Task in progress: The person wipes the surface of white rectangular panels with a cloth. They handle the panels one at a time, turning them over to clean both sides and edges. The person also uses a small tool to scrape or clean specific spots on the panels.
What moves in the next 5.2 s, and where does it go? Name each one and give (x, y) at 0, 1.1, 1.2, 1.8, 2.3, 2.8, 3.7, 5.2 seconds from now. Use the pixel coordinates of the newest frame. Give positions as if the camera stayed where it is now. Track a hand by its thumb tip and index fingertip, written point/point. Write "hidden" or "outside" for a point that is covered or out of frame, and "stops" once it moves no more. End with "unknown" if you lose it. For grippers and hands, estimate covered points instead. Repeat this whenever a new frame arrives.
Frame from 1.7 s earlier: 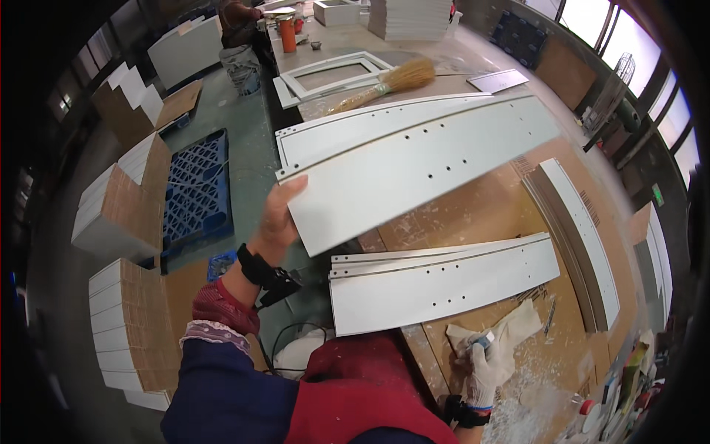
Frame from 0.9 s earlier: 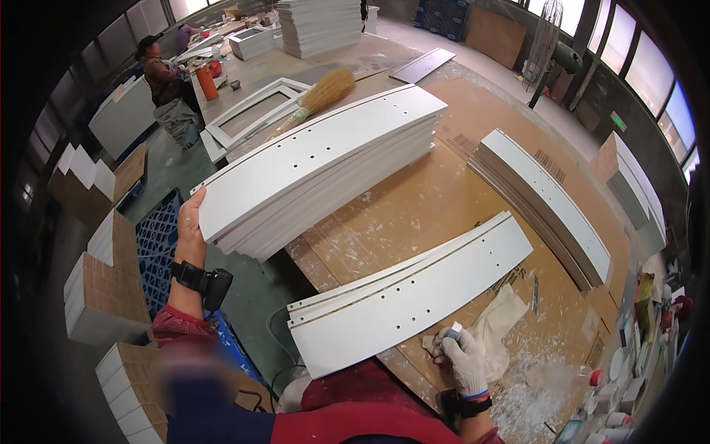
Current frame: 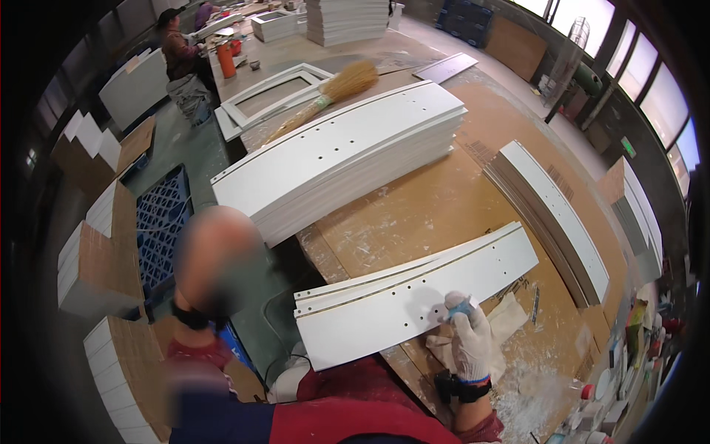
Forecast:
white panel with drilled holes: (336, 148) (322, 136) (326, 136) (335, 144) (336, 143) (332, 148) (333, 140) (333, 140)
cream wiping cloth: (499, 331) (499, 331) (499, 331) (499, 331) (499, 331) (499, 331) (499, 331) (368, 294)
small blue scraper tool: (455, 310) (227, 250) (222, 252) (215, 259) (214, 257) (213, 261) (231, 307) (263, 329)
left hand: (257, 234)/(260, 235) (244, 228)/(248, 214) (241, 231)/(246, 219) (227, 237)/(237, 229) (229, 234)/(239, 227) (227, 236)/(237, 231) (247, 299)/(257, 295) (277, 330)/(280, 324)
right hand: (450, 317)/(449, 302) (268, 233)/(258, 179) (289, 212)/(282, 159) (444, 108)/(452, 98) (477, 105)/(485, 108) (408, 102)/(414, 89) (529, 265)/(539, 256) (363, 336)/(353, 315)

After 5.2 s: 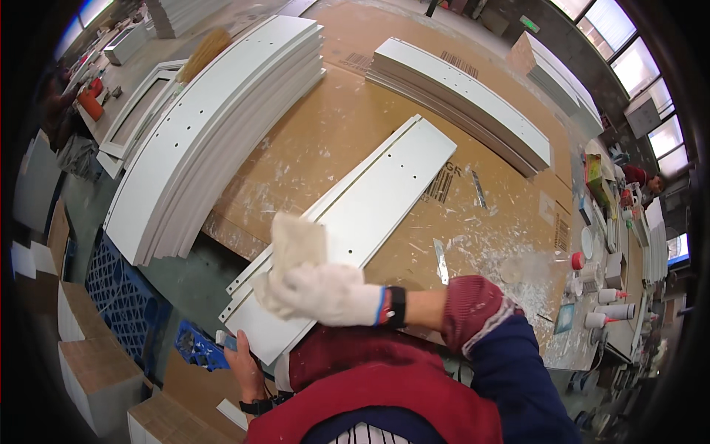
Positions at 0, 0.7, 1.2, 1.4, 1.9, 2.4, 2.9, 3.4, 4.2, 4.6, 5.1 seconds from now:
white panel with drilled holes: (355, 231) (330, 256) (336, 255) (339, 253) (339, 245) (335, 246) (341, 244) stops
cream wiping cloth: (293, 255) (416, 136) (465, 139) (431, 149) (295, 302) (283, 293) (284, 269) (303, 261) (356, 313) (446, 240) (446, 240)
small blue scraper tool: (226, 340) (225, 353) (228, 349) (235, 345) (224, 341) (226, 338) (228, 335) (218, 338) (209, 348) (320, 310) (286, 269)
left hand: (238, 333)/(239, 325) (236, 343)/(233, 335) (239, 341)/(239, 334) (246, 337)/(250, 334) (235, 332)/(247, 332) (236, 330)/(252, 326) (237, 330)/(254, 323) (225, 330)/(239, 319) (222, 336)/(242, 340) (344, 323)/(339, 325) (242, 331)/(235, 332)
right hand: (309, 300)/(288, 284) (412, 143)/(400, 131) (458, 137)/(457, 120) (398, 167)/(404, 153) (310, 343)/(291, 329) (294, 341)/(282, 325) (275, 298)/(255, 285) (311, 299)/(288, 278) (376, 325)/(360, 303) (355, 317)/(347, 284) (288, 286)/(281, 274)

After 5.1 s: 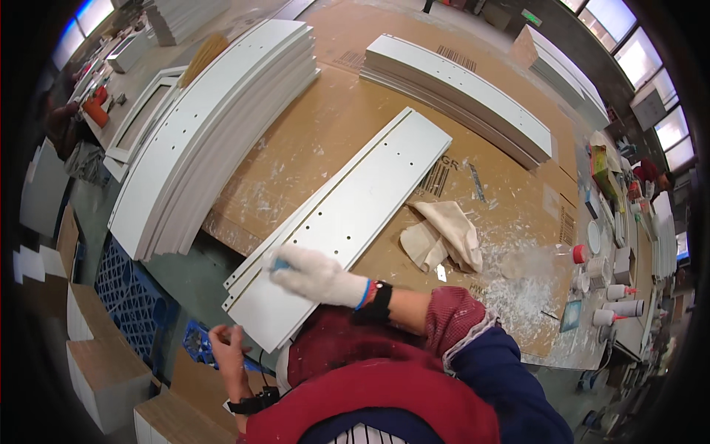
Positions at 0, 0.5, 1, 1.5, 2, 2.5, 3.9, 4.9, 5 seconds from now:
white panel with drilled holes: (336, 233) (325, 237) (320, 249) (315, 251) (315, 253) (319, 250) (325, 239) (321, 246) (322, 246)
small blue scraper tool: (277, 264) (429, 128) (437, 112) (406, 109) (406, 110) (454, 138) (204, 303) (379, 246) (391, 259)
left hand: (240, 326)/(233, 327) (264, 326)/(257, 322) (238, 328)/(233, 318) (232, 327)/(229, 320) (229, 327)/(227, 320) (230, 325)/(229, 317) (267, 332)/(274, 326) (248, 319)/(257, 303) (244, 319)/(254, 300)
right hand: (278, 280)/(273, 269) (429, 130)/(426, 129) (435, 117)/(433, 105) (413, 111)/(404, 101) (411, 108)/(405, 98) (460, 141)/(458, 128) (209, 298)/(191, 296) (383, 253)/(373, 223) (398, 268)/(388, 240)

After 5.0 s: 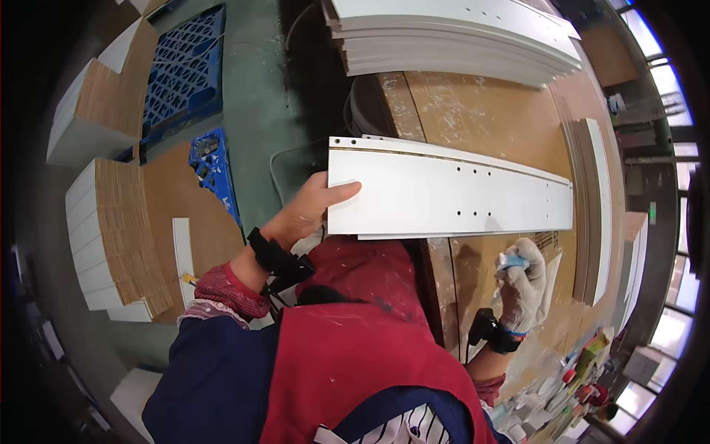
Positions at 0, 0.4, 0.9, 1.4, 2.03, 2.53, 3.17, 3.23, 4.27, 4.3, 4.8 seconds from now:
white panel with drilled holes: (466, 198) (470, 202) (477, 198) (461, 227) (449, 225) (443, 224) (451, 236) (440, 233) (453, 223) (453, 223) (460, 225)
small blue scraper tool: (511, 262) (474, 278) (489, 252) (477, 288) (571, 282) (564, 265) (553, 241) (535, 227) (502, 313) stops
left hand: (360, 183)/(372, 175) (345, 209)/(361, 179) (315, 221)/(320, 199) (322, 203)/(338, 193) (310, 197)/(328, 191) (304, 202)/(321, 196) (323, 214)/(344, 210) (322, 215)/(344, 212) (315, 194)/(329, 185) (315, 195)/(330, 185) (312, 211)/(316, 151)
right hand: (513, 273)/(520, 248) (472, 286)/(478, 262) (484, 262)/(490, 238) (471, 294)/(472, 271) (568, 282)/(577, 278) (564, 267)/(571, 260) (554, 246)/(561, 233) (535, 233)/(543, 216) (490, 322)/(511, 313) (491, 324)/(512, 315) (528, 367)/(530, 368)

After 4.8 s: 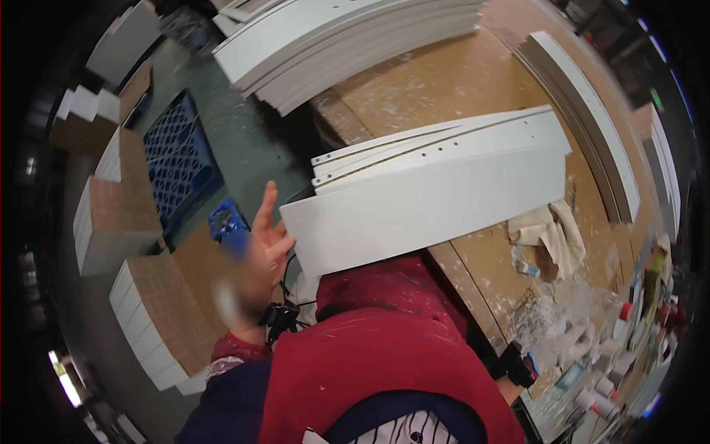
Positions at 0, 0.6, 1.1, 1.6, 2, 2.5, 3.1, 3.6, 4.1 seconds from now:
white panel with drilled holes: (435, 200) (448, 198) (424, 165) (422, 171) (422, 169) (417, 168) (415, 165) (413, 171) (421, 171)
cream wiping cloth: (549, 235) (549, 235) (549, 235) (549, 235) (549, 235) (549, 235) (544, 212) (522, 118) (554, 137)
clear plastic bottle with red cap: (593, 305) (598, 277) (592, 213) (579, 187) (588, 192) (609, 256) (616, 253) stops
left hand: (293, 241)/(276, 191) (284, 200)/(297, 199) (261, 191)/(283, 192) (263, 196)/(280, 197) (262, 197)/(279, 195) (263, 204)/(280, 195) (274, 207)/(288, 201) (277, 217)/(283, 205) (278, 219)/(285, 210)
right hand: (582, 317)/(586, 317) (587, 265)/(609, 267) (578, 227)/(606, 202) (580, 199)/(590, 174) (584, 206)/(600, 186) (606, 255)/(622, 264) (562, 206)/(559, 190) (513, 136)/(515, 115) (530, 149)/(538, 141)

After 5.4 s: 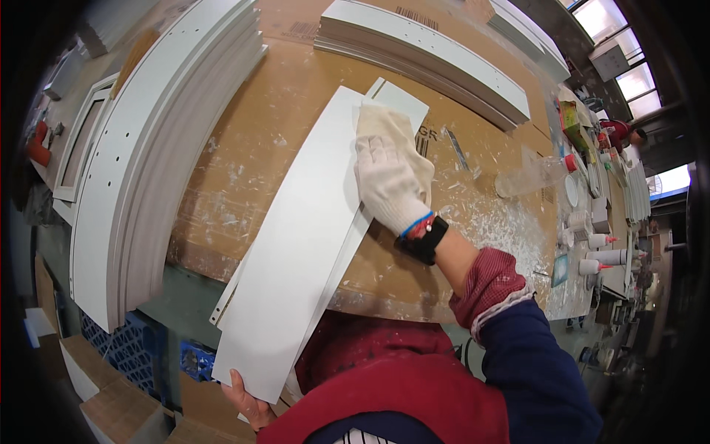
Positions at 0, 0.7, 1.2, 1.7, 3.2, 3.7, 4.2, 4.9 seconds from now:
white panel with drilled holes: (303, 231) (297, 233) (302, 229) (301, 227) (290, 278) (278, 292) (267, 299) (273, 296)
cream wiping cloth: (394, 139) (355, 143) (398, 130) (389, 129) (308, 198) (249, 281) (243, 293) (281, 361)
left hand: (232, 368)/(232, 352) (229, 367)/(227, 352) (232, 366)/(229, 351) (233, 367)/(232, 352) (220, 357)/(233, 333) (221, 349)/(231, 323) (216, 351)/(226, 324) (219, 351)/(234, 326)
right hand: (370, 164)/(368, 140) (355, 139)/(349, 132) (387, 100)/(378, 94) (384, 115)/(382, 103) (306, 210)/(289, 197) (271, 307)/(254, 302) (265, 309)/(249, 305) (312, 386)/(296, 387)

